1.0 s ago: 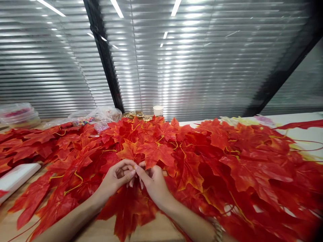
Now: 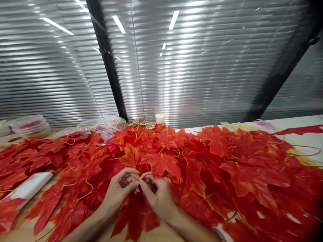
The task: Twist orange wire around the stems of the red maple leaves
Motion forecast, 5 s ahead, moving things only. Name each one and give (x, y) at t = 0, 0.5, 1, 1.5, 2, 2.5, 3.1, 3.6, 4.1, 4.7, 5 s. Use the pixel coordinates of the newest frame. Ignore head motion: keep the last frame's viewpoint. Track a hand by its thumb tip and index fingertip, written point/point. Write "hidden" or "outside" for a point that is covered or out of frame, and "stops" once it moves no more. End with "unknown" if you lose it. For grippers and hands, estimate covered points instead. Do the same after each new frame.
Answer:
red-orange maple leaf sprig: (135, 171) (137, 172) (136, 172) (135, 172) (136, 175) (136, 174) (135, 172) (135, 171) (135, 172) (137, 175) (137, 177)
right hand: (141, 180)/(137, 191) (143, 179)/(137, 187) (142, 181)/(139, 185) (140, 182)/(139, 187) (142, 183)/(141, 188) (145, 178)/(148, 182) (143, 177)/(143, 181) (142, 177)/(143, 185) (141, 180)/(142, 187) (142, 181)/(147, 192) (142, 183)/(145, 192)

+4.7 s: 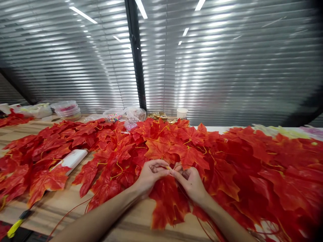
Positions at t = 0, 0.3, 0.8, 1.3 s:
thin orange-red wire: (175, 168) (175, 170) (176, 179) (174, 173)
left hand: (171, 172)/(169, 167) (170, 174)/(168, 169) (172, 181)/(168, 175) (169, 175)/(165, 160)
right hand: (171, 170)/(173, 180) (170, 172)/(172, 180) (171, 181)/(175, 185) (169, 173)/(170, 180)

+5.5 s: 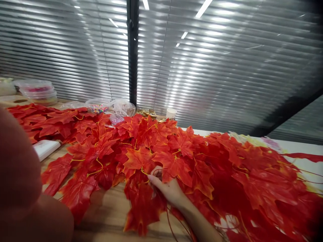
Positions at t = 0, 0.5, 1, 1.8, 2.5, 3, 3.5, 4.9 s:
red-orange maple leaf sprig: (142, 171) (143, 168) (147, 161) (152, 158) (146, 157) (130, 177) (130, 172) (90, 138)
thin orange-red wire: (157, 171) (158, 168) (164, 164) (161, 165) (172, 210) (170, 209) (168, 203) (164, 179)
right hand: (149, 174)/(153, 183) (151, 171)/(154, 181) (160, 163)/(159, 169) (155, 166)/(157, 173) (162, 172)/(157, 182) (172, 155)/(170, 149) (174, 155)/(171, 147) (173, 191)/(161, 196)

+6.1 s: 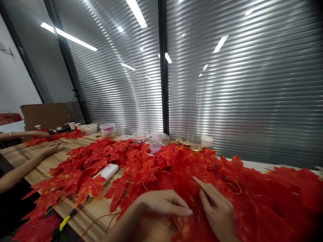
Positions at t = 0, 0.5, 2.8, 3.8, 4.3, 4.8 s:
thin orange-red wire: (194, 180) (192, 182) (199, 184) stops
red-orange maple leaf sprig: hidden (158, 158) (196, 185) (195, 191) stops
left hand: (193, 211)/(192, 226) (146, 155)/(148, 156) (194, 183)/(190, 174) (199, 188)/(197, 181) stops
right hand: (199, 192)/(193, 180) (199, 193)/(192, 185) (203, 190)/(195, 186) (200, 197)/(192, 185) stops

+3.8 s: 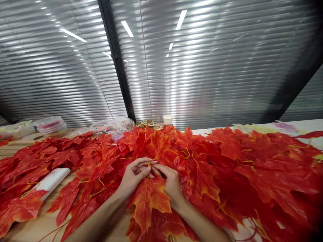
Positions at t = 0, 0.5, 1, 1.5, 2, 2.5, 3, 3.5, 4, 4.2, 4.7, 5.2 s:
right hand: (155, 175)/(149, 167) (155, 174)/(148, 167) (154, 175)/(148, 168) (154, 178)/(147, 168) (154, 178)/(147, 169) (154, 178)/(147, 167) (152, 176)/(147, 168) (152, 176)/(147, 172) (153, 175)/(149, 176) (153, 176)/(150, 177) stops

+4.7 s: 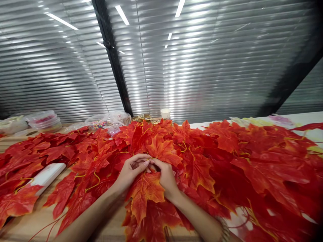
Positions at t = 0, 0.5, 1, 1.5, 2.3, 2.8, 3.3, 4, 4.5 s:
left hand: (151, 163)/(152, 159) (151, 162)/(152, 159) (150, 162)/(152, 159) (151, 163)/(152, 159) (150, 164)/(148, 155) (149, 166)/(148, 155) (152, 169)/(154, 158) stops
right hand: (150, 171)/(150, 172) (151, 168)/(147, 172) (150, 169)/(148, 173) (149, 169)/(149, 174) (150, 163)/(144, 162) (151, 162)/(146, 163) (152, 165)/(148, 173) (154, 166)/(155, 177) (158, 166)/(155, 176)

